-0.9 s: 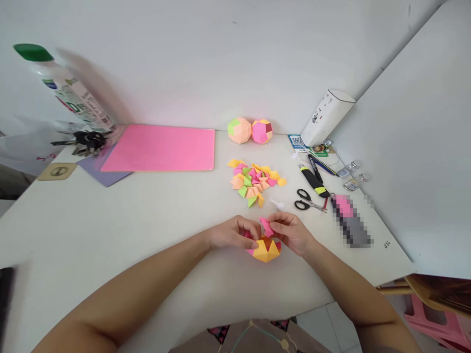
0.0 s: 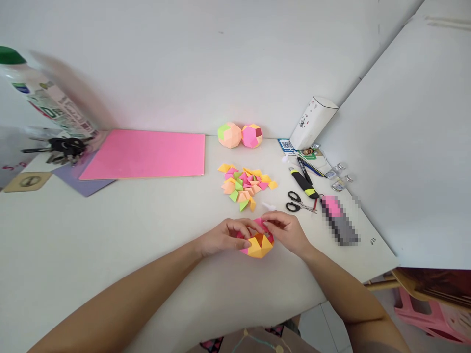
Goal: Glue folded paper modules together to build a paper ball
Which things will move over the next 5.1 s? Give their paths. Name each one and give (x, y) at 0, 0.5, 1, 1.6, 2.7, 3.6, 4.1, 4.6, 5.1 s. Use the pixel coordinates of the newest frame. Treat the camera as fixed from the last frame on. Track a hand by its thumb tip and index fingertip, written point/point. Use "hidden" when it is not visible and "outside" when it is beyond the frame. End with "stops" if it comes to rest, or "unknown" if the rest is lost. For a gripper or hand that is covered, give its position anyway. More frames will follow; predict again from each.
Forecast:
partly built pink and yellow paper ball: (257, 245) (258, 242) (258, 235) stops
pink folded paper module: (261, 225) (259, 216) (256, 210) (255, 211) stops
small white glue bottle with yellow label: (272, 207) (278, 211) (281, 205) (286, 205) (280, 217) (285, 209) (289, 207) stops
left hand: (250, 245)/(250, 247) (252, 243)/(253, 245) (252, 237)/(254, 238) stops
right hand: (264, 223)/(260, 222) (275, 211)/(270, 205) (279, 211)/(279, 199) (282, 208)/(288, 198) (274, 220)/(283, 209) (281, 209)/(287, 201) (287, 204)/(293, 197) (283, 208)/(289, 201) (287, 202)/(290, 198)

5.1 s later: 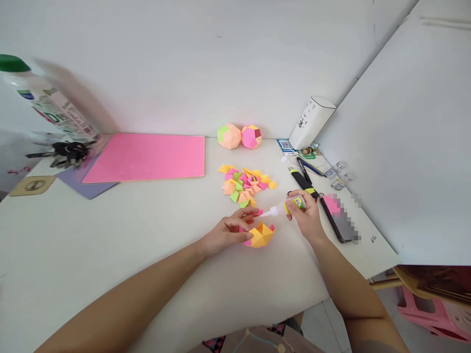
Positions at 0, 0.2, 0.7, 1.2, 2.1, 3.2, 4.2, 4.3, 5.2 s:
partly built pink and yellow paper ball: (258, 234) (258, 235) (258, 238) (257, 240) (255, 248) (255, 213) (249, 229) stops
pink folded paper module: (258, 213) (258, 213) (260, 217) (262, 227) (262, 235) (275, 218) (262, 227) (263, 225) (260, 228)
small white glue bottle with yellow label: (288, 206) (290, 203) (279, 207) (278, 209) (273, 211) stops
left hand: (252, 236)/(252, 237) (252, 236)/(252, 238) (252, 236)/(252, 240) (250, 240)/(251, 242) (247, 245)/(248, 245) (242, 222)/(254, 203) (249, 235)/(263, 216) unknown
right hand: (287, 201)/(290, 197) (293, 194)/(294, 196) (277, 212)/(285, 214) (276, 212)/(282, 220) (261, 229)/(265, 239) (279, 219)/(275, 226) (267, 223)/(266, 227) (267, 223)/(267, 226) (264, 226)/(266, 228)

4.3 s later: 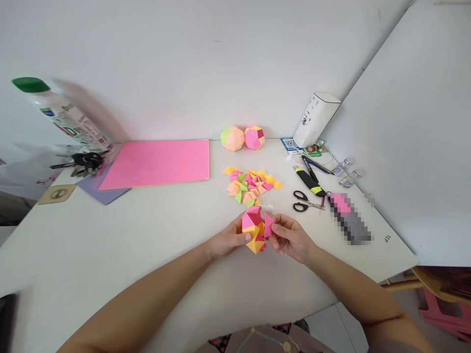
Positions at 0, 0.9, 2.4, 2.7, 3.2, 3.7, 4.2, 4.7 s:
right hand: (272, 225)/(272, 228) (270, 228)/(272, 229) (268, 230)/(270, 232) (268, 230)/(270, 234) (268, 233)/(272, 234) (268, 228)/(266, 233) stops

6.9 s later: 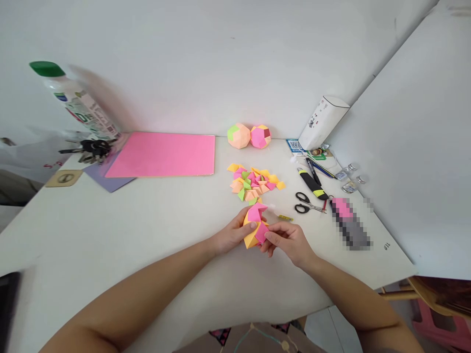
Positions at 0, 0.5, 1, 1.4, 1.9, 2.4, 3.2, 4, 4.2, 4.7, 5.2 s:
partly built pink and yellow paper ball: (255, 227) (254, 224) (254, 225) (254, 226) (255, 225) (257, 226) (257, 226) (261, 227) (261, 232) (260, 259) (261, 269)
pink folded paper module: (261, 233) (262, 233) (262, 234) (262, 235) (261, 229) (263, 229) (263, 229) (263, 226) (263, 223) hidden hidden
right hand: (266, 233)/(263, 235) (266, 233)/(262, 236) (265, 233)/(264, 236) (264, 233)/(264, 237) (264, 236)/(261, 234) (265, 233)/(265, 239) (264, 236)/(266, 241) (267, 233)/(265, 240) (270, 238)/(261, 237) (270, 245)/(266, 231) (263, 248)/(254, 245)

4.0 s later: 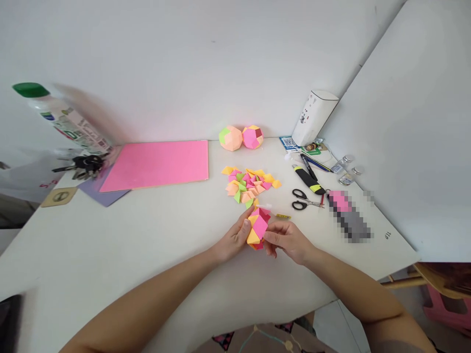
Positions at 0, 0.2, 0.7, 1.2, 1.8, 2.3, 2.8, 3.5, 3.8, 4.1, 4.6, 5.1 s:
partly built pink and yellow paper ball: (258, 227) (258, 232) (259, 259) (261, 269) (264, 251) (265, 254) (268, 255) (266, 245) (265, 243) (264, 241) (262, 252) (265, 262)
pink folded paper module: (260, 227) (259, 223) hidden hidden hidden hidden hidden (271, 248) (272, 243) (271, 241) hidden hidden
left hand: (250, 219)/(257, 205) (251, 214)/(274, 226) (255, 224)/(265, 275) (255, 226)/(261, 281) (252, 240)/(254, 233) (260, 239)/(254, 237) (259, 236)/(255, 242) (253, 247)/(266, 247) (253, 252)/(263, 255) (253, 251)/(265, 255) (255, 243)/(265, 242) (262, 235)/(264, 239)
right hand: (263, 233)/(263, 240) (267, 238)/(259, 238) (267, 245)/(262, 232) (261, 249)/(252, 246) (265, 231)/(261, 229) (263, 233)/(261, 232) (264, 232)/(263, 236) (270, 237)/(266, 245) (274, 238)/(269, 246) (274, 237)/(272, 247) (269, 236)/(264, 240) (268, 235)/(267, 240)

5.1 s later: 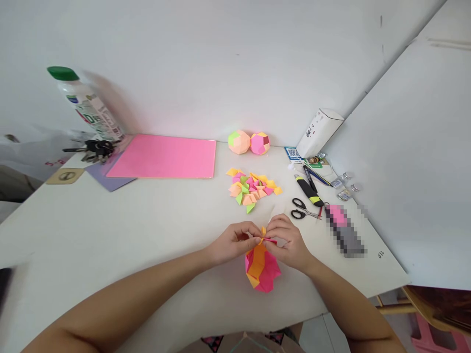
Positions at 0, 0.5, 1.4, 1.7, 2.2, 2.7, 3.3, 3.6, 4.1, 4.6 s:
partly built pink and yellow paper ball: (261, 265) (256, 267) (259, 242) (262, 243) (262, 247) (266, 256) (267, 249) (266, 250) (266, 253) (265, 258)
left hand: (261, 238)/(262, 242) (256, 243)/(257, 247) (252, 253)/(251, 262) (253, 249)/(255, 254) (256, 269)/(262, 234) (257, 241)/(265, 235) (260, 246)/(253, 248) (260, 247)/(251, 248) (260, 249)/(252, 249) (259, 252)/(253, 253)
right hand: (266, 238)/(265, 244) (264, 241)/(261, 243) (263, 237)/(264, 227) (272, 238)/(272, 245) (273, 241)/(270, 250) (265, 239)/(267, 240) (271, 224)/(269, 227) (267, 236)/(270, 235) (263, 243)/(266, 239) (260, 242)/(262, 240)

